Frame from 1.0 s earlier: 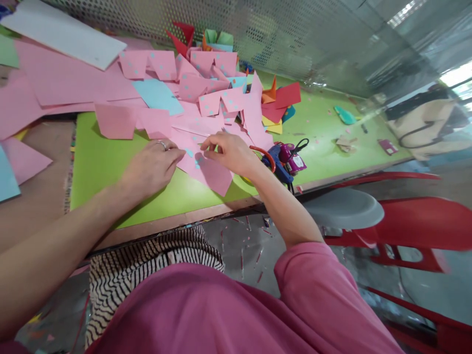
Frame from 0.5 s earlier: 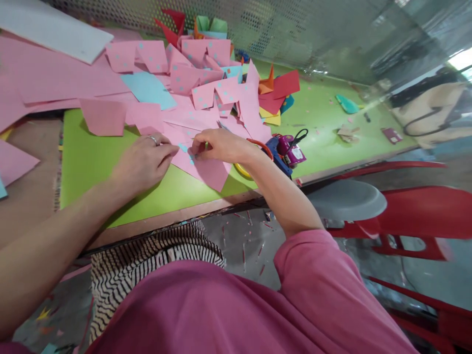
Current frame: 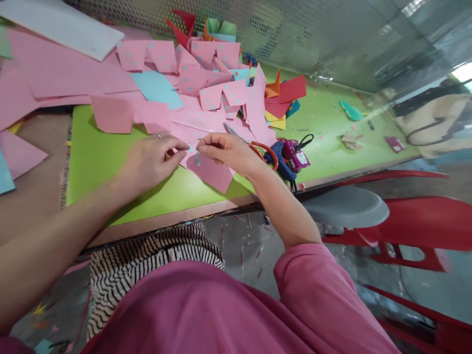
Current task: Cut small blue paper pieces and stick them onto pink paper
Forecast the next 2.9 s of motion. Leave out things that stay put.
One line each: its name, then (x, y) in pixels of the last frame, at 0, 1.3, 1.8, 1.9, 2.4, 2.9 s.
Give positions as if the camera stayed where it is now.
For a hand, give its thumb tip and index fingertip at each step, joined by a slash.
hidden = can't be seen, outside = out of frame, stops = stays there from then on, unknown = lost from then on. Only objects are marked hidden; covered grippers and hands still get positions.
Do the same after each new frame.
blue hot glue gun: (281, 160) (281, 160) (280, 154) (279, 153) (332, 109) (168, 103)
left hand: (186, 153)/(187, 151) (111, 116)/(100, 93) unknown
right hand: (197, 146)/(197, 150) (233, 140)/(232, 142) (281, 169)/(278, 158) (279, 167)/(279, 153) (329, 129)/(332, 106) (158, 133)/(158, 134)

